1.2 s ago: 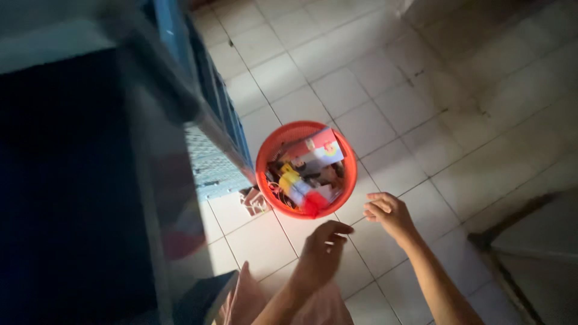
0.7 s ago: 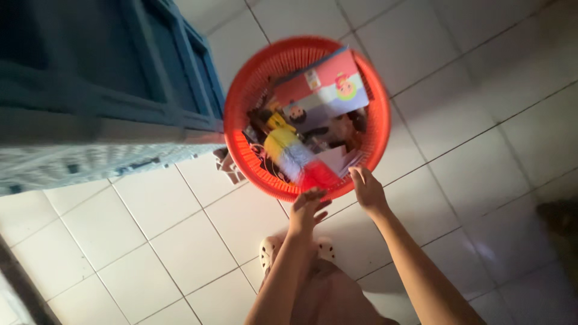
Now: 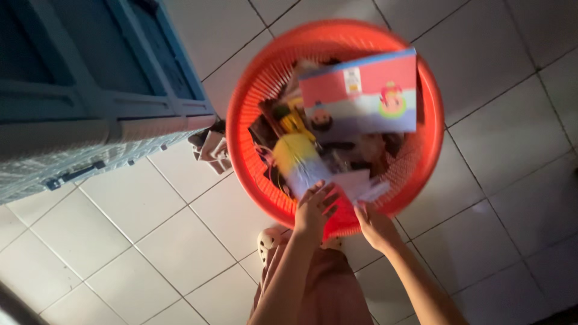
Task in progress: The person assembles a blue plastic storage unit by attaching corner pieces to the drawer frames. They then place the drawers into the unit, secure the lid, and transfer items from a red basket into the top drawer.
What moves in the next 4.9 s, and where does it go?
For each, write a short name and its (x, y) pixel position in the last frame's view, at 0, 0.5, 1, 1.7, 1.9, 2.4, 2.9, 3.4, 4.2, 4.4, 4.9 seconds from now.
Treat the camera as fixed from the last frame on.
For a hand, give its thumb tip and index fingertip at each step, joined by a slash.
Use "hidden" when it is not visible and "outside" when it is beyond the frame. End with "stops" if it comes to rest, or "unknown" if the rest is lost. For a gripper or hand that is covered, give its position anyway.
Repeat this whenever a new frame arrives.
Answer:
pink and blue drawing book: (359, 96) (367, 128) (297, 175) (297, 175) (297, 175) (297, 175) (297, 175) (297, 175) hidden hidden hidden
stack of yellow and pink books: hidden (305, 129) (305, 129) (352, 136) (354, 134) (425, 142) outside hidden hidden hidden hidden
left hand: (321, 192)/(323, 183) (322, 192)/(325, 181) (291, 156)/(291, 148) (324, 173)/(328, 165) (324, 175)/(328, 168) (325, 181)/(327, 174) (450, 276)/(431, 244) unknown
right hand: (356, 209)/(361, 201) (410, 155)/(408, 159) (313, 272)/(308, 253) (366, 150)/(373, 135) (360, 152)/(369, 140) (431, 152)/(452, 135) outside unknown

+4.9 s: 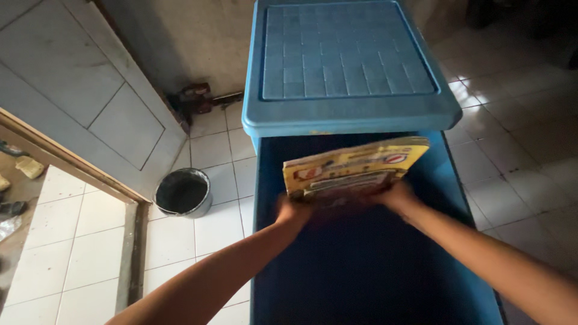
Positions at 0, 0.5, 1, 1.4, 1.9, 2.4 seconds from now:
stack of yellow and pink books: (350, 176) (338, 221) (337, 189) (339, 188) (339, 185) (347, 192)
left hand: (315, 199)/(310, 196) (348, 257)/(348, 254) (342, 213)/(344, 211) (349, 239)/(349, 245) (312, 179)/(317, 182) (388, 213)/(363, 193)
right hand: (364, 198)/(367, 176) (359, 196)/(349, 177) (363, 173)/(356, 166) (388, 175)/(378, 171) (421, 170)/(404, 168) (448, 177)/(436, 175)

